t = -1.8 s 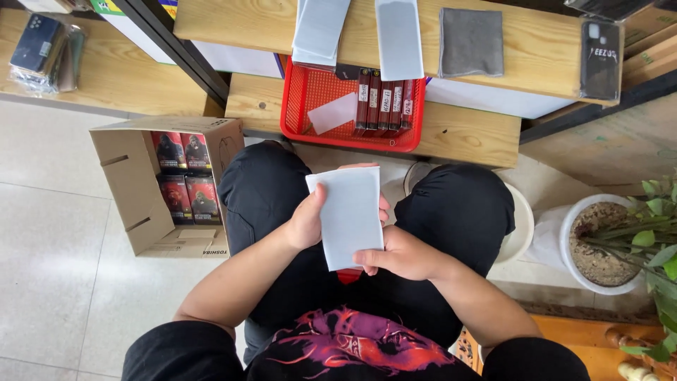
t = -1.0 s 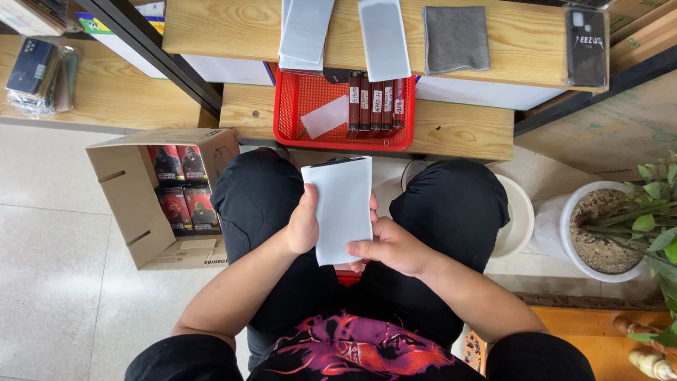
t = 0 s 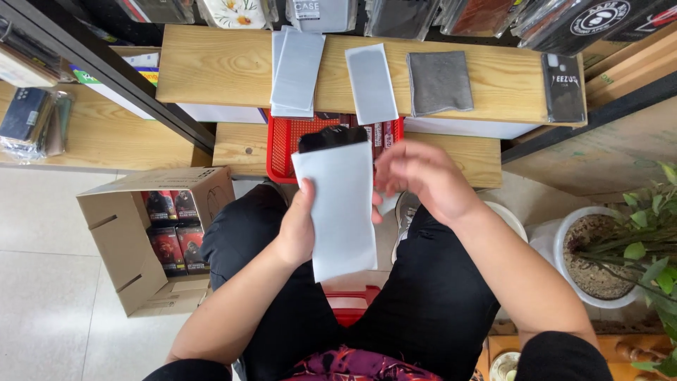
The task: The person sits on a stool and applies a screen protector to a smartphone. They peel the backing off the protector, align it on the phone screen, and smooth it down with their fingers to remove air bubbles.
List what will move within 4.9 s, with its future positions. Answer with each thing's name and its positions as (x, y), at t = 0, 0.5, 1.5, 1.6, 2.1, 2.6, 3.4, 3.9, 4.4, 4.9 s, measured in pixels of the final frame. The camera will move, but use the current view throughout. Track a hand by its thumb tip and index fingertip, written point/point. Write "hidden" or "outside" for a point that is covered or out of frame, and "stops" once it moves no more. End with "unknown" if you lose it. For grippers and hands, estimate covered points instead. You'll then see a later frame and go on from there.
white protective sleeve: (340, 212) (363, 221) (381, 224) (373, 218) (354, 202) (340, 188) (329, 157) (305, 144) (321, 151) (330, 163)
black glass screen protector: (333, 140) (379, 160) (417, 120) (394, 141) (356, 191) (343, 184) (333, 152) (308, 137) (324, 146) (337, 160)
left hand: (303, 178)/(374, 184) (341, 179)/(398, 203) (367, 188)/(418, 212) (350, 175)/(414, 206) (322, 158)/(386, 175) (308, 146)/(357, 144) (302, 114)/(354, 113) (271, 105)/(324, 104) (293, 110)/(337, 105) (309, 122)/(362, 126)
right hand: (391, 165)/(378, 168) (388, 147)/(392, 153) (463, 65)/(419, 57) (438, 82)/(390, 74) (386, 125)/(354, 109) (357, 156)/(334, 124) (346, 168)/(322, 136) (331, 231)/(296, 200) (346, 181)/(317, 152) (368, 146)/(355, 98)

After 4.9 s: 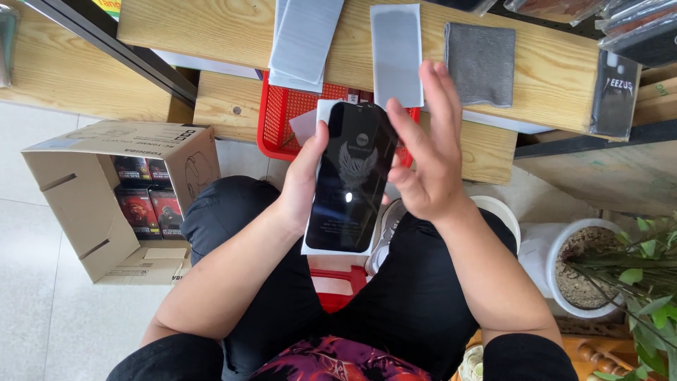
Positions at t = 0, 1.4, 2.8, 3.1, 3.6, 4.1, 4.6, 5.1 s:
white protective sleeve: (343, 179) (321, 161) (320, 159) (334, 175) (346, 191) (343, 183) (340, 178) (341, 176)
black glass screen protector: (352, 177) (325, 150) (324, 148) (342, 167) (357, 187) (353, 180) (349, 174) (348, 171)
left hand: (323, 123)/(390, 134) (277, 100)/(354, 112) (278, 100)/(352, 111) (312, 115)/(370, 116) (344, 138)/(380, 142) (328, 134)/(376, 138) (320, 131)/(369, 129) (312, 127)/(361, 119)
right hand: (399, 174)/(391, 104) (325, 274)/(288, 227) (325, 271)/(289, 225) (339, 234)/(309, 177) (370, 185)/(357, 125) (379, 168)/(374, 109) (381, 159)/(380, 100) (377, 160)/(389, 98)

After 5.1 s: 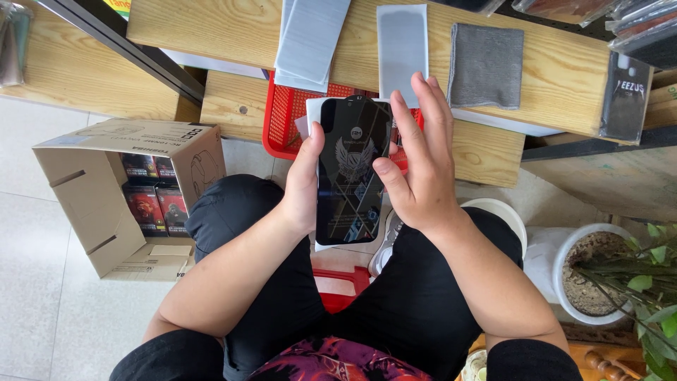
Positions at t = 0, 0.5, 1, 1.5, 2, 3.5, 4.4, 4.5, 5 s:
white protective sleeve: (345, 176) (344, 174) (343, 174) (338, 171) (334, 169) (312, 159) (310, 158) (309, 158) (303, 154)
black glass screen protector: (352, 170) (351, 169) (350, 169) (345, 166) (341, 162) (315, 148) (313, 146) (312, 146) (306, 143)
left hand: (317, 126)/(366, 119) (314, 126)/(367, 122) (312, 123)/(362, 115) (302, 117)/(344, 105) (295, 115)/(334, 94) (256, 106)/(340, 104) (253, 107)/(331, 100) (253, 106)/(335, 103) (248, 108)/(314, 92)
right hand: (381, 160)/(394, 97) (381, 165)/(394, 99) (381, 164)/(390, 100) (378, 161)/(381, 108) (378, 170)/(377, 112) (364, 185)/(353, 143) (364, 192)/(356, 158) (363, 192)/(357, 158) (361, 199)/(360, 173)

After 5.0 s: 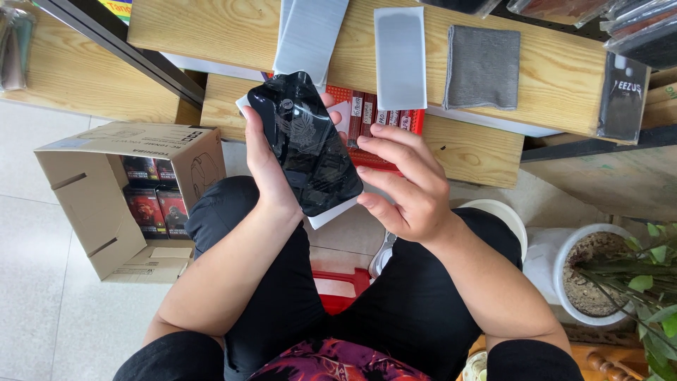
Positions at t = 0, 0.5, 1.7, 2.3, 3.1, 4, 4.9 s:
white protective sleeve: (301, 155) (298, 151) (301, 154) (328, 168) (335, 178) (343, 188) (319, 162)
black glass screen protector: (305, 144) (300, 140) (304, 146) (348, 161) (351, 174) (353, 188) (324, 154)
left hand: (247, 109)/(312, 93) (238, 103)/(299, 84) (252, 118)/(322, 102) (335, 128)/(333, 86) (331, 131)/(365, 91) (335, 142)/(375, 150) (277, 104)/(333, 81)
right hand: (358, 198)/(358, 173) (353, 214)/(357, 192) (323, 259)/(307, 222) (347, 222)/(330, 179) (368, 206)/(353, 143) (380, 182)/(373, 119) (333, 254)/(298, 211)

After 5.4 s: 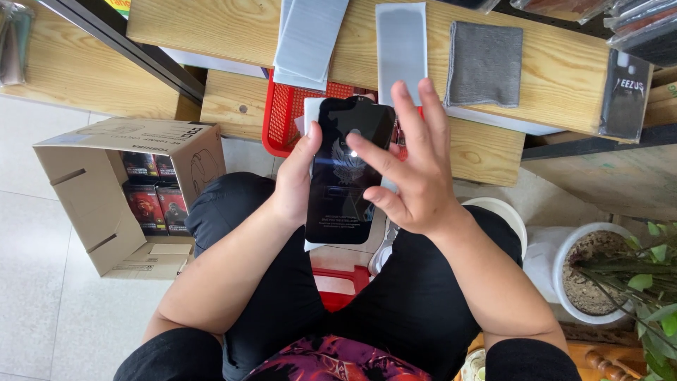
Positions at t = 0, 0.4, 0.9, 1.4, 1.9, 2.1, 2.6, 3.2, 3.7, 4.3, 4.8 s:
left hand: (316, 125)/(367, 127) (324, 133)/(368, 131) (325, 132)/(372, 135) (322, 127)/(370, 130) (316, 122)/(361, 118) (316, 124)/(361, 114) (318, 124)/(360, 118) (320, 122)/(369, 121) (322, 124)/(365, 118) (322, 123)/(367, 116) (328, 128)/(374, 127)
right hand: (373, 196)/(349, 136) (388, 171)/(380, 112) (390, 164)/(396, 100) (372, 179)/(363, 122) (360, 191)/(348, 133) (360, 192)/(347, 134) (354, 185)/(348, 131) (353, 182)/(348, 131) (351, 180)/(348, 131) (350, 179)/(349, 130) (363, 167)/(367, 113)

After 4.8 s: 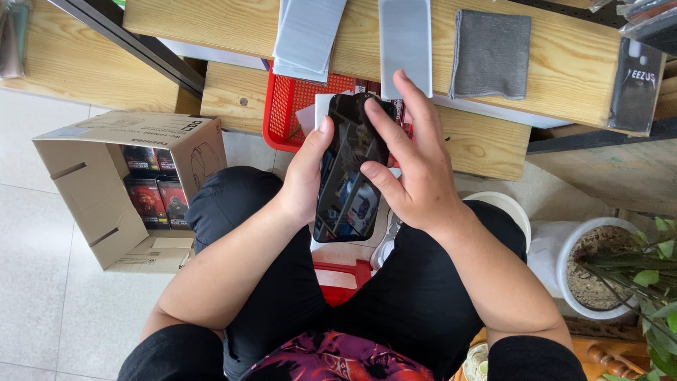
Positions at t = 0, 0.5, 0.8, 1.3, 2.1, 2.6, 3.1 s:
right hand: (365, 161)/(370, 105) (356, 172)/(356, 115) (362, 164)/(367, 107) (358, 167)/(364, 108) stops

